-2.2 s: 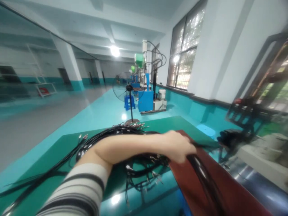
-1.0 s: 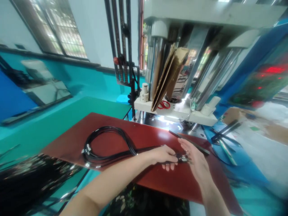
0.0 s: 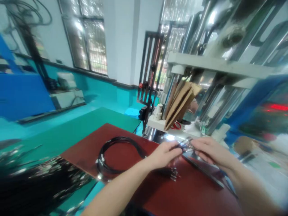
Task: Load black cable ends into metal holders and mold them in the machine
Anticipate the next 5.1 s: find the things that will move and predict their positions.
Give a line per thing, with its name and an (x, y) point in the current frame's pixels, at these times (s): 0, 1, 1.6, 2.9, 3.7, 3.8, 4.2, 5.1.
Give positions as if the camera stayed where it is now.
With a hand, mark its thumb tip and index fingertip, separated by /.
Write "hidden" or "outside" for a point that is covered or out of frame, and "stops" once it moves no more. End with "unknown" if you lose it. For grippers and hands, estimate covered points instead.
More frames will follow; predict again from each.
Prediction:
looped black cable bundle: (133, 157) (121, 154) (136, 162) (138, 165) stops
slotted metal holder bar: (203, 172) (203, 172) (202, 167) (203, 175) (203, 174) (204, 178) (202, 178) (199, 175)
left hand: (182, 150)/(181, 154) (180, 159)/(180, 160) (202, 183)/(200, 190) (196, 194)/(193, 194) (197, 191)/(196, 196) (196, 183)/(194, 186) (197, 190)/(194, 190) (194, 183)/(191, 184)
right hand: (189, 140)/(197, 154) (182, 135)/(183, 131) (188, 162)/(182, 159) (207, 187)/(201, 199) (204, 187)/(199, 196) (206, 187)/(199, 196) (206, 188)/(200, 180) (203, 187)/(198, 180)

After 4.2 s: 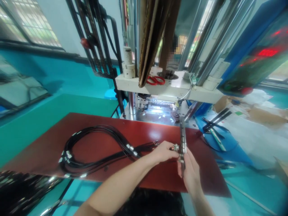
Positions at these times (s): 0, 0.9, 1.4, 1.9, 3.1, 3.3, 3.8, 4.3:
slotted metal holder bar: (183, 145) (180, 143) (178, 142) (179, 144) (173, 143) (175, 143) (171, 143) (174, 143)
left hand: (178, 156)/(175, 156) (176, 150)/(173, 151) (177, 146)/(172, 147) (177, 147)/(173, 147) (170, 138)/(166, 141) (167, 133)/(163, 136) (167, 136)/(163, 139) (164, 129)/(160, 133)
right hand: (186, 152)/(182, 145) (183, 152)/(180, 145) (181, 152)/(178, 145) (183, 153)/(180, 147) (177, 153)/(175, 147) (179, 153)/(177, 146) (176, 153)/(175, 147) (178, 154)/(177, 147)

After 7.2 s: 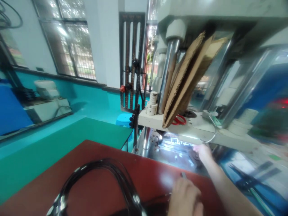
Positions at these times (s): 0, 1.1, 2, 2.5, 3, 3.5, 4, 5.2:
slotted metal holder bar: (184, 178) outside stops
left hand: (199, 203)/(201, 194) outside outside outside outside unknown

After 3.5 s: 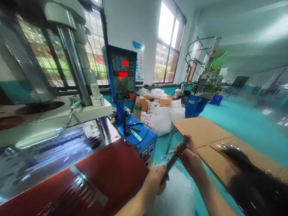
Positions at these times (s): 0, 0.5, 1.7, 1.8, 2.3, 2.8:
slotted metal holder bar: (175, 158) (175, 159) (168, 156) (168, 157) (172, 158) (172, 159)
left hand: (165, 163)/(167, 179) (165, 162)/(168, 179) (156, 163)/(160, 180) (157, 163)/(161, 180) (160, 165)/(163, 183) (161, 167)/(164, 184)
right hand: (181, 150)/(185, 136) (177, 159)/(181, 142) (170, 159)/(175, 140) (171, 160)/(175, 140) (172, 165)/(176, 145) (172, 166)/(177, 147)

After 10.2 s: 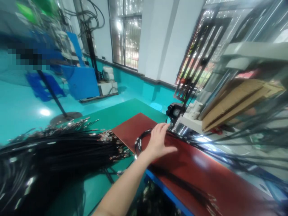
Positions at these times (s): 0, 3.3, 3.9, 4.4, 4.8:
looped black cable bundle: (155, 141) (162, 151) (168, 149) (167, 154) (171, 152)
left hand: (177, 149)/(170, 124) (183, 189)/(185, 182) (194, 192)/(191, 173) (181, 191)/(183, 190) (205, 212)/(204, 201)

